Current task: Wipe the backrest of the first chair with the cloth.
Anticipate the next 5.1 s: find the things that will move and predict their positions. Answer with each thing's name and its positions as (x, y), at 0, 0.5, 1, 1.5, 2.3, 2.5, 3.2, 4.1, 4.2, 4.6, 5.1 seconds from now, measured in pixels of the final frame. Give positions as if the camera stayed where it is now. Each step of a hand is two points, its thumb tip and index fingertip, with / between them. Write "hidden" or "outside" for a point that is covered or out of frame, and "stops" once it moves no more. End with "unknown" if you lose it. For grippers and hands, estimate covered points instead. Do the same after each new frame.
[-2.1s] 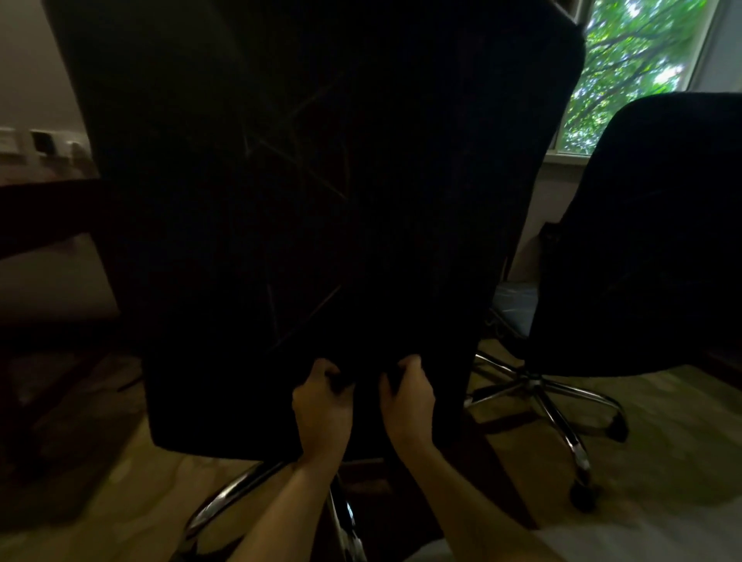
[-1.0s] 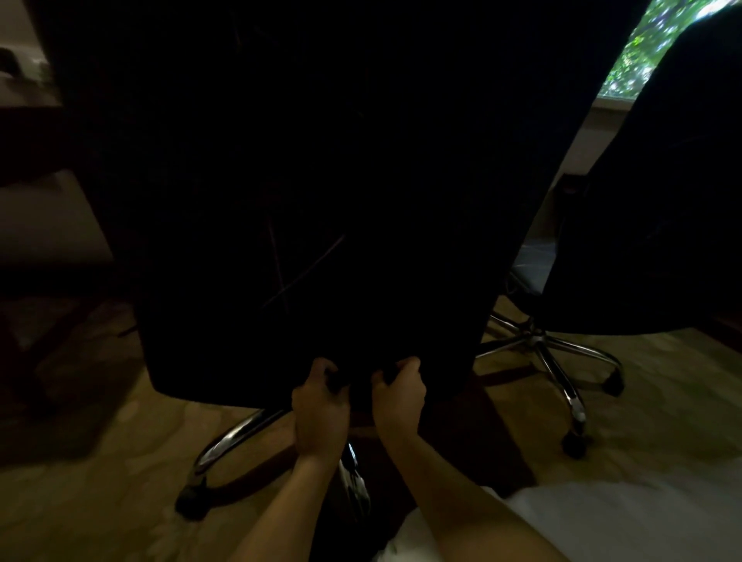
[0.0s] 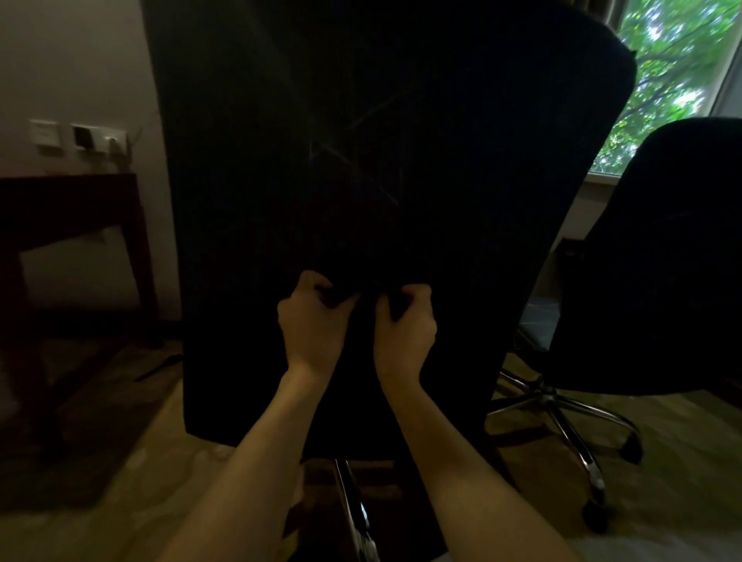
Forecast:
dark green cloth: (365, 297) (380, 200) (379, 256) (428, 30) outside (344, 163) (310, 121) (304, 171) (304, 163) (304, 203) (314, 221)
left hand: (356, 288)/(334, 287) (363, 198)/(345, 199) (362, 258)/(349, 258) (407, 12)/(386, 3) outside (328, 170)/(315, 163) (292, 122)/(275, 114) (295, 162)/(272, 161) (296, 154)/(271, 155) (293, 198)/(273, 199) (299, 218)/(282, 218)
right hand: (386, 292)/(400, 291) (407, 201)/(417, 203) (402, 249)/(411, 251) (456, 31)/(469, 34) outside/(414, 1) (363, 170)/(381, 164) (333, 134)/(347, 131) (317, 174)/(339, 169) (316, 164)/(339, 163) (314, 201)/(334, 207) (330, 219)/(349, 224)

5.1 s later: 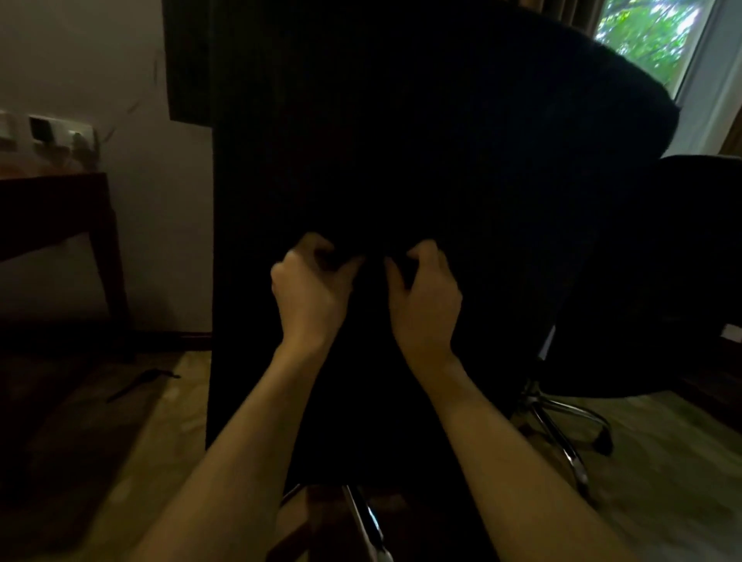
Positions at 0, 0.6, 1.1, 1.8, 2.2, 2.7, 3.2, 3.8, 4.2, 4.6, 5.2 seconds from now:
dark green cloth: (372, 256) (342, 429) (341, 437) (284, 460) (282, 339) (306, 339) (354, 99) (464, 188) (436, 283) (560, 177) (506, 343)
left hand: (356, 252)/(339, 252) (327, 428)/(321, 420) (326, 433)/(317, 426) (262, 466)/(263, 456) (265, 341)/(256, 344) (301, 338)/(281, 337) (335, 94)/(310, 84) (436, 185)/(429, 182) (414, 277)/(405, 269) (542, 172)/(532, 171) (499, 336)/(489, 336)
right hand: (391, 256)/(407, 259) (356, 421)/(368, 417) (360, 425)/(369, 424) (304, 454)/(315, 445) (306, 328)/(320, 325) (324, 335)/(335, 328) (379, 100)/(400, 90) (492, 191)/(506, 187) (449, 289)/(464, 279) (583, 180)/(594, 178) (514, 346)/(518, 344)

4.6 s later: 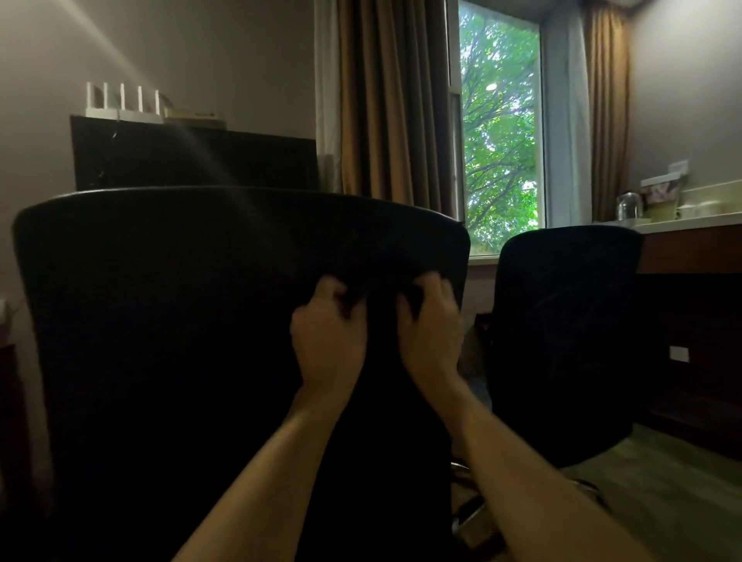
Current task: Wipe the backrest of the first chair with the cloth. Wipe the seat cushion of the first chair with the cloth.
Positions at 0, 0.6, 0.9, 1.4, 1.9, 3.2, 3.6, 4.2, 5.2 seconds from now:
dark green cloth: (381, 294) (407, 450) (411, 524) (406, 542) outside (171, 440) (167, 428) (253, 419) (402, 273)
black swivel chair with chalk marks: (249, 406) (249, 406) (249, 406) (249, 406) (249, 406) (303, 428) (314, 437) (307, 445) (337, 389)
left hand: (360, 296)/(351, 296) (393, 448)/(383, 451) (392, 533)/(389, 524) (386, 553)/(382, 542) outside (128, 453)/(122, 451) (124, 449)/(114, 456) (221, 444)/(214, 451) (378, 263)/(378, 263)
right hand: (404, 292)/(414, 288) (420, 450)/(424, 446) (423, 522)/(423, 508) (417, 529)/(421, 512) (357, 556)/(364, 537) (201, 416)/(218, 407) (194, 403)/(213, 392) (281, 393)/(291, 381) (422, 259)/(427, 260)

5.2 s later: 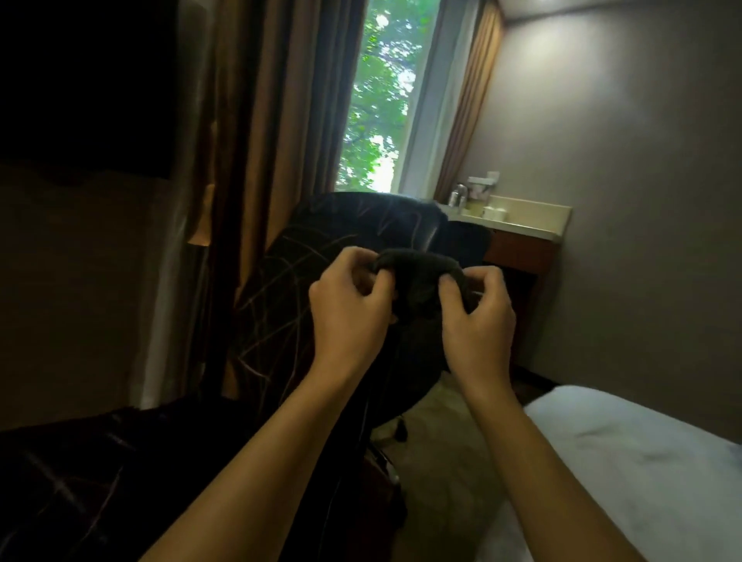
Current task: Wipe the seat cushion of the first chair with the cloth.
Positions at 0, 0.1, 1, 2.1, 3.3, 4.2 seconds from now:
dark green cloth: (419, 284) (422, 250) (399, 312) (367, 400) (371, 358) (345, 463)
black swivel chair with chalk marks: (284, 411) (277, 394) (241, 417) stops
left hand: (387, 262)/(387, 262) (393, 233)/(390, 233) (375, 313)/(370, 307) (345, 408)/(347, 402) (348, 378)/(347, 376) (328, 486)/(331, 478)
right hand: (446, 272)/(453, 276) (450, 243)/(460, 245) (393, 311)/(412, 308) (358, 398)/(377, 385) (372, 354)/(389, 344) (340, 462)/(358, 444)

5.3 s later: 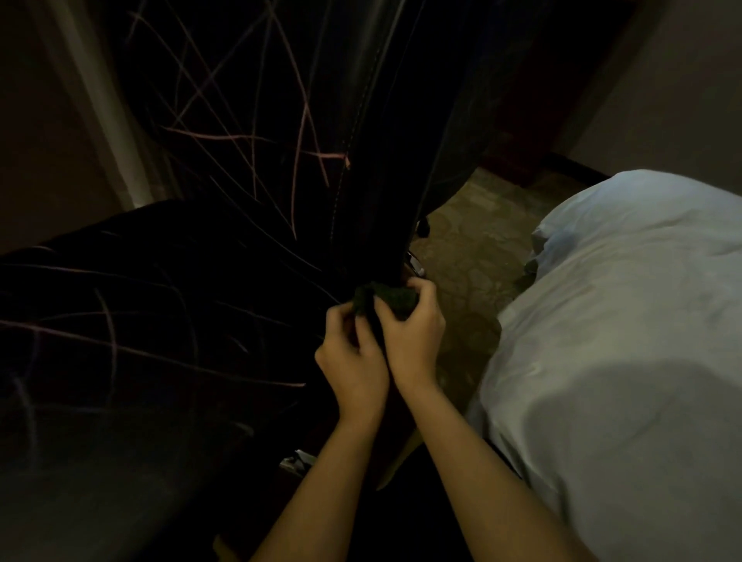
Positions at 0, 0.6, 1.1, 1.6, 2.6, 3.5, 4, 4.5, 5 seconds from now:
dark green cloth: (385, 302) (376, 339) (343, 392) (347, 381) (231, 523) outside (345, 390) (208, 544) outside
black swivel chair with chalk marks: (243, 238) (243, 238) (243, 238) (237, 287) (237, 318) stops
left hand: (360, 312)/(363, 307) (361, 350)/(366, 350) (321, 420)/(324, 422) (339, 410)/(342, 419) outside outside (324, 421)/(327, 429) outside outside
right hand: (378, 297)/(398, 284) (381, 343)/(390, 334) (351, 378)/(353, 368) (358, 363)/(364, 351) (254, 484)/(261, 478) outside (361, 362)/(363, 360) (230, 496)/(239, 489) outside

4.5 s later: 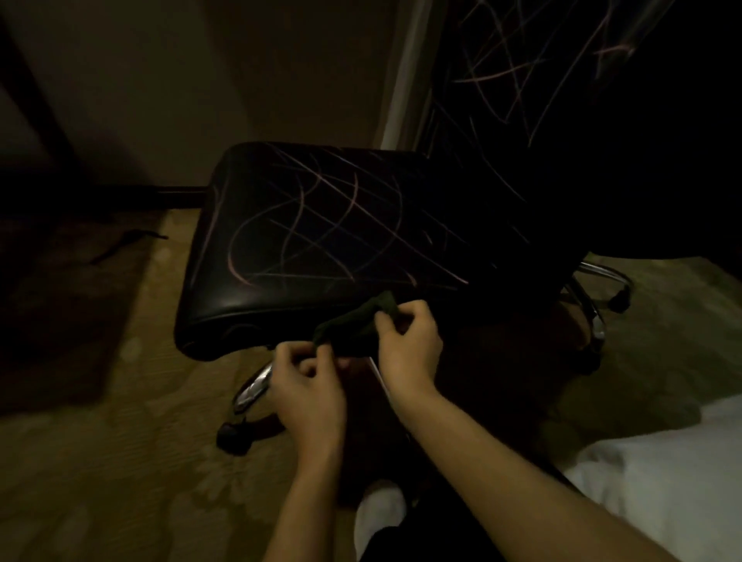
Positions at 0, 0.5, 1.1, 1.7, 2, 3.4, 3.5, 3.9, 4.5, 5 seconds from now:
dark green cloth: (355, 324) (204, 332) (218, 339) (369, 327) (448, 310) (520, 301) (517, 300) (362, 321) (286, 338) (355, 368)
black swivel chair with chalk marks: (441, 218) (441, 218) (441, 218) (441, 218) (441, 218) (441, 218) (441, 218) (441, 218) (437, 210) (434, 186)
left hand: (321, 344)/(320, 347) (166, 336)/(160, 339) (178, 358)/(172, 354) (343, 342)/(339, 341) (425, 322)/(426, 326) (507, 311)/(510, 314) (499, 308)/(502, 313) (329, 328)/(324, 325) (246, 355)/(238, 347) (326, 406)/(319, 392)
right hand: (382, 307)/(389, 309) (237, 316)/(244, 317) (248, 335)/(259, 334) (393, 325)/(400, 322) (471, 306)/(473, 305) (529, 297)/(529, 301) (527, 299)/(526, 300) (391, 317)/(386, 312) (320, 327)/(324, 324) (373, 346)/(372, 343)

